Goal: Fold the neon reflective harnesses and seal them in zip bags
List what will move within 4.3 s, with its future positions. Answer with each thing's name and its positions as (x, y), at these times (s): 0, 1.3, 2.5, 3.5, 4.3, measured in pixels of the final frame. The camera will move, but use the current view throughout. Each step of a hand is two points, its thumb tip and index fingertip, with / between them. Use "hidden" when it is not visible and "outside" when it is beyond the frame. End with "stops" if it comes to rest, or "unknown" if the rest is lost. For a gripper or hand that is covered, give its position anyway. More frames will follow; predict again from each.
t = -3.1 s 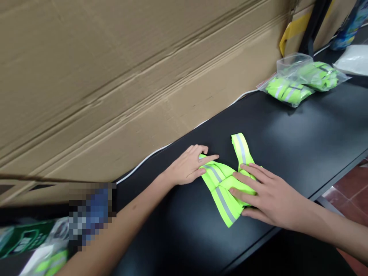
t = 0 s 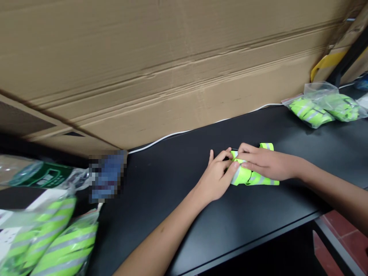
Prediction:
neon reflective harness: (251, 169) (255, 168) (255, 170) (243, 176) (243, 182)
left hand: (238, 162)/(240, 173) (259, 184)/(255, 165) (257, 183)/(255, 167) (241, 170)/(232, 149) (239, 165)/(238, 165)
right hand: (242, 165)/(237, 169) (274, 182)/(263, 172) (252, 157)/(255, 159) (265, 184)/(248, 176) (240, 201)/(237, 163)

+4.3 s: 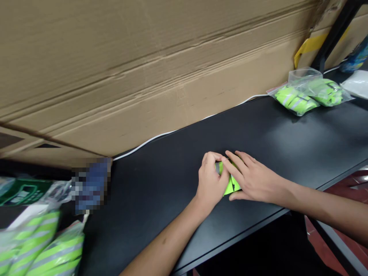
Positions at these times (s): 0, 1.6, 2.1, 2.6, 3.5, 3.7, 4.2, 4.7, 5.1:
neon reflective harness: (229, 179) (279, 155) hidden hidden (237, 133) (232, 138) (230, 158) (225, 155) (221, 151)
clear zip bag with red seal: (305, 79) (246, 129) (223, 166) (207, 169) (199, 161) (201, 162) (197, 167) (198, 165) (190, 165)
left hand: (223, 162)/(223, 162) (220, 145)/(234, 147) (247, 180)/(211, 149) (218, 185)/(213, 144) (211, 173)/(203, 143) (215, 173)/(205, 144) (228, 179)/(214, 146) (229, 165)/(224, 149) (218, 162)/(216, 161)
right hand: (229, 197)/(222, 160) (278, 164)/(271, 146) unknown

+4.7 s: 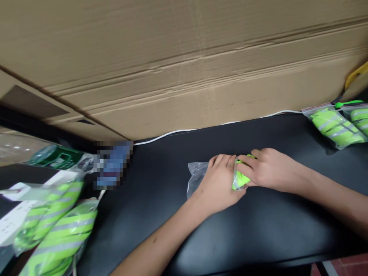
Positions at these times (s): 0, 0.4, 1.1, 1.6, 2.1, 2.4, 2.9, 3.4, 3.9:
neon reflective harness: (243, 173) (240, 168) (245, 174) (234, 163) (236, 164) (236, 173) (215, 165) (211, 167) (202, 163)
clear zip bag with red seal: (214, 178) (206, 177) (216, 182) (210, 182) (218, 167) (205, 158) (208, 164) (207, 167) (207, 164)
left hand: (245, 186)/(243, 165) (235, 180)/(232, 177) (240, 182)/(236, 178) (234, 174)/(230, 170) (240, 177)/(234, 168) (236, 178)/(235, 154) (235, 178)/(242, 160) (231, 181)/(231, 155) (230, 176)/(237, 160)
right hand: (244, 171)/(243, 169) (239, 175)/(236, 166) (238, 161)/(230, 155) (239, 152)/(235, 151) (232, 174)/(227, 158) (242, 178)/(232, 174) (241, 175)/(237, 176) (244, 171)/(235, 169) (234, 180)/(226, 178)

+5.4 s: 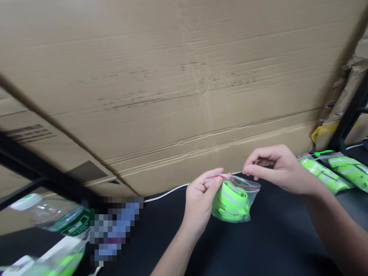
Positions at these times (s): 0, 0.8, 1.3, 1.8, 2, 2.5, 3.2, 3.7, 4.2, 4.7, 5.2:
neon reflective harness: (232, 202) (215, 209) (232, 192) (226, 196) (220, 209) (229, 200) (235, 199) (231, 201) (227, 204) (225, 207) (222, 211)
clear zip bag with red seal: (233, 199) (217, 204) (231, 189) (226, 192) (221, 204) (228, 196) (233, 194) (230, 197) (226, 200) (224, 203) (221, 207)
left hand: (224, 177)/(223, 171) (210, 174)/(209, 175) (211, 177)/(206, 185) (207, 175)/(204, 178) (206, 175)/(204, 178) (206, 180)/(202, 179) (212, 179)/(209, 184) (211, 182)/(210, 187) (211, 184)/(213, 188) (214, 189)/(214, 195) (218, 192)/(219, 199)
right hand: (244, 175)/(246, 176) (242, 189)/(241, 189) (245, 160)/(250, 167) (241, 165)/(245, 171) (235, 173)/(237, 175) (239, 169)/(243, 173) (239, 169)/(241, 172) (237, 171)/(239, 175) (235, 175)/(237, 179) (232, 180)/(233, 185) (230, 189)/(232, 192)

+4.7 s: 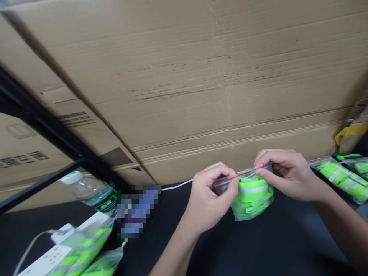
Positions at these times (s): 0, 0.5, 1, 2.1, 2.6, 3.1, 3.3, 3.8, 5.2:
neon reflective harness: (252, 196) (248, 200) (250, 209) (306, 200) (360, 163) (356, 170) stops
clear zip bag with red seal: (250, 192) (247, 196) (249, 204) (300, 193) (358, 162) (354, 168) stops
neon reflective harness: (103, 264) (103, 264) (103, 264) (103, 264) (103, 264) outside outside (255, 237) (244, 217)
clear plastic zip bag: (105, 262) (105, 262) (105, 262) (105, 262) (105, 262) outside outside (258, 235) (245, 216)
left hand: (238, 179)/(238, 185) (243, 182)/(243, 189) (245, 189)/(249, 194) (268, 190)/(266, 179) (256, 243)/(261, 233) outside outside (241, 209)/(243, 199) (239, 216)/(243, 222)
right hand: (257, 172)/(258, 176) (254, 181)/(257, 183) (251, 190)/(254, 194) (294, 212)/(297, 196) (364, 169)/(365, 162) (311, 197)/(301, 189) (298, 221)/(286, 217) (281, 224)/(279, 227) (264, 220)/(275, 232)

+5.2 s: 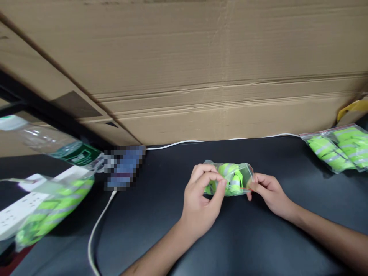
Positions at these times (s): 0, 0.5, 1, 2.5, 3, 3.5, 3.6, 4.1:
neon reflective harness: (227, 180) (225, 179) (227, 184) (238, 184) (244, 187) (243, 187) (245, 187) (264, 182)
clear plastic zip bag: (229, 179) (229, 180) (230, 184) (238, 183) (243, 187) (242, 187) (242, 186) (205, 162)
left hand: (222, 179)/(226, 184) (231, 193)/(226, 162) (229, 189)/(229, 168) (229, 182)/(227, 166) (238, 187)/(231, 175) (244, 189)/(226, 175) (237, 187)/(220, 178) (182, 149)/(183, 166)
right hand: (247, 183)/(255, 194) (252, 179)/(246, 174) (248, 174)/(242, 170) (246, 189)/(247, 176) (245, 193)/(247, 177) (242, 193)/(245, 177) (243, 192)/(244, 175) (257, 182)/(255, 174)

